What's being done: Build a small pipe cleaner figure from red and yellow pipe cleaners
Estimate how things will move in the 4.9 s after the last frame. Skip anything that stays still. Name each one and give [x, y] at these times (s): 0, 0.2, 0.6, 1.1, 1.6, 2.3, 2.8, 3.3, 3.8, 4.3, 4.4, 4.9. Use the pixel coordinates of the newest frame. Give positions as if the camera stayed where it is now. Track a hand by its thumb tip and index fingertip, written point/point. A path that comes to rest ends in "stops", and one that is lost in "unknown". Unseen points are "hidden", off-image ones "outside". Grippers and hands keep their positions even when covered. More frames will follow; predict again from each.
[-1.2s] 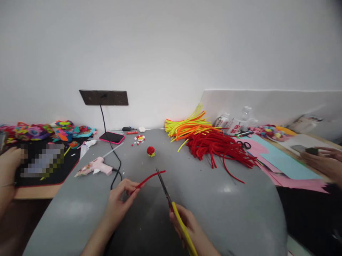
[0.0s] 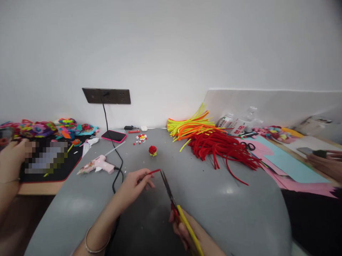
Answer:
short red pipe cleaner: [151, 174] [142, 169] [147, 174] [159, 162] [159, 146] [161, 146] [161, 146] [160, 146] [162, 146] [158, 148] [155, 151] [149, 150]
scissors with red and yellow handles: [189, 199] [191, 198] [196, 169] [190, 170] stops
left hand: [151, 175]/[156, 178] [143, 171]/[145, 170] [141, 172]/[146, 172] [154, 160]/[159, 160] [150, 145]/[149, 144] [152, 148]/[151, 151] [154, 150]/[151, 153] [153, 150]/[151, 153] [155, 152]/[153, 157] [153, 149]/[156, 146] [154, 151]/[157, 149] [152, 150]/[152, 150]

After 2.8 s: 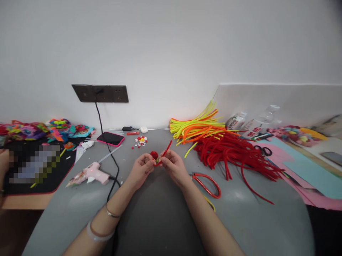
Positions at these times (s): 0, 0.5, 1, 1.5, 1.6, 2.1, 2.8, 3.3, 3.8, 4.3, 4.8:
short red pipe cleaner: [163, 155] [162, 155] [163, 155] [159, 157] [156, 160] [148, 159] [149, 160] [149, 161] [148, 165] [149, 166] [149, 162]
left hand: [155, 160]/[151, 162] [154, 159]/[150, 162] [156, 163]/[153, 167] [153, 159]/[157, 154] [154, 161]/[158, 157] [152, 159]/[152, 158] [155, 161]/[154, 161] [157, 164]/[156, 161] [156, 164]/[155, 162] [157, 165]/[156, 165] [157, 164]/[157, 164]
right hand: [161, 157]/[161, 156] [161, 159]/[162, 154] [160, 159]/[161, 159] [158, 162]/[162, 159] [156, 165]/[161, 159] [155, 165]/[157, 166] [156, 163]/[158, 165] [157, 160]/[160, 163] stops

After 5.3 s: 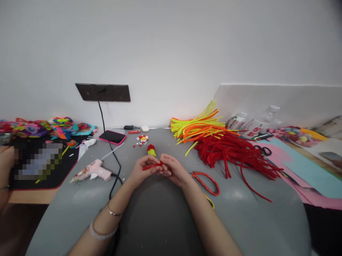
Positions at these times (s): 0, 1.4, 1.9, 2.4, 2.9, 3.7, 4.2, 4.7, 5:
short red pipe cleaner: [154, 165] [155, 160] [156, 162] [157, 159] [162, 157] [165, 156] [165, 160] [166, 159] [168, 157]
left hand: [160, 167]/[158, 164] [155, 161]/[155, 158] [156, 165]/[157, 162] [160, 165]/[162, 166] [160, 165]/[159, 161] [158, 162]/[158, 159] [157, 162]/[158, 153] [156, 163]/[155, 160] [156, 159]/[155, 159]
right hand: [160, 158]/[163, 164] [159, 158]/[161, 162] [157, 160]/[160, 166] [156, 161]/[156, 162] [158, 158]/[160, 160] [163, 153]/[165, 156] [159, 157]/[161, 159] [161, 156]/[162, 159] [165, 153]/[166, 156]

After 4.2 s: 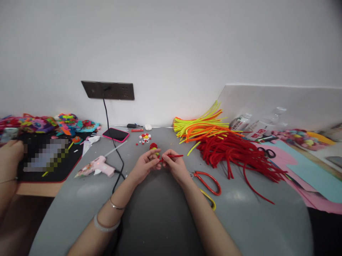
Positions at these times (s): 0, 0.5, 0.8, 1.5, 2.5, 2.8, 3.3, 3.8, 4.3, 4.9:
left hand: [160, 160]/[161, 151] [159, 161]/[158, 158] [159, 157]/[157, 157] [158, 158]/[156, 156] [157, 159]/[154, 157] [157, 159]/[153, 156] [156, 159]/[154, 156] stops
right hand: [162, 155]/[164, 158] [164, 154]/[165, 157] [168, 151]/[169, 154] [159, 159]/[161, 159] [159, 161]/[159, 163] [159, 161]/[159, 162] [159, 161]/[159, 164] [160, 159]/[160, 158] [156, 162]/[158, 162] [159, 160]/[159, 161]

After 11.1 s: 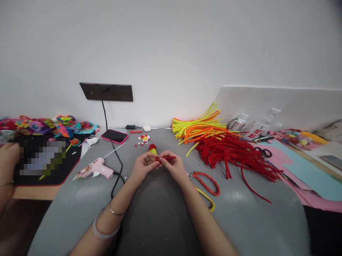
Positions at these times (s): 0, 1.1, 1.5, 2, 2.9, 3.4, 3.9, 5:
short red pipe cleaner: [161, 159] [158, 161] [158, 161] [159, 162] [158, 159] [159, 159] [159, 160] [165, 151]
left hand: [160, 162]/[158, 158] [159, 163]/[157, 161] [156, 161]/[155, 160] [157, 163]/[156, 162] [158, 160]/[156, 158] [158, 161]/[157, 157] [157, 161]/[157, 159] [155, 155]/[156, 144]

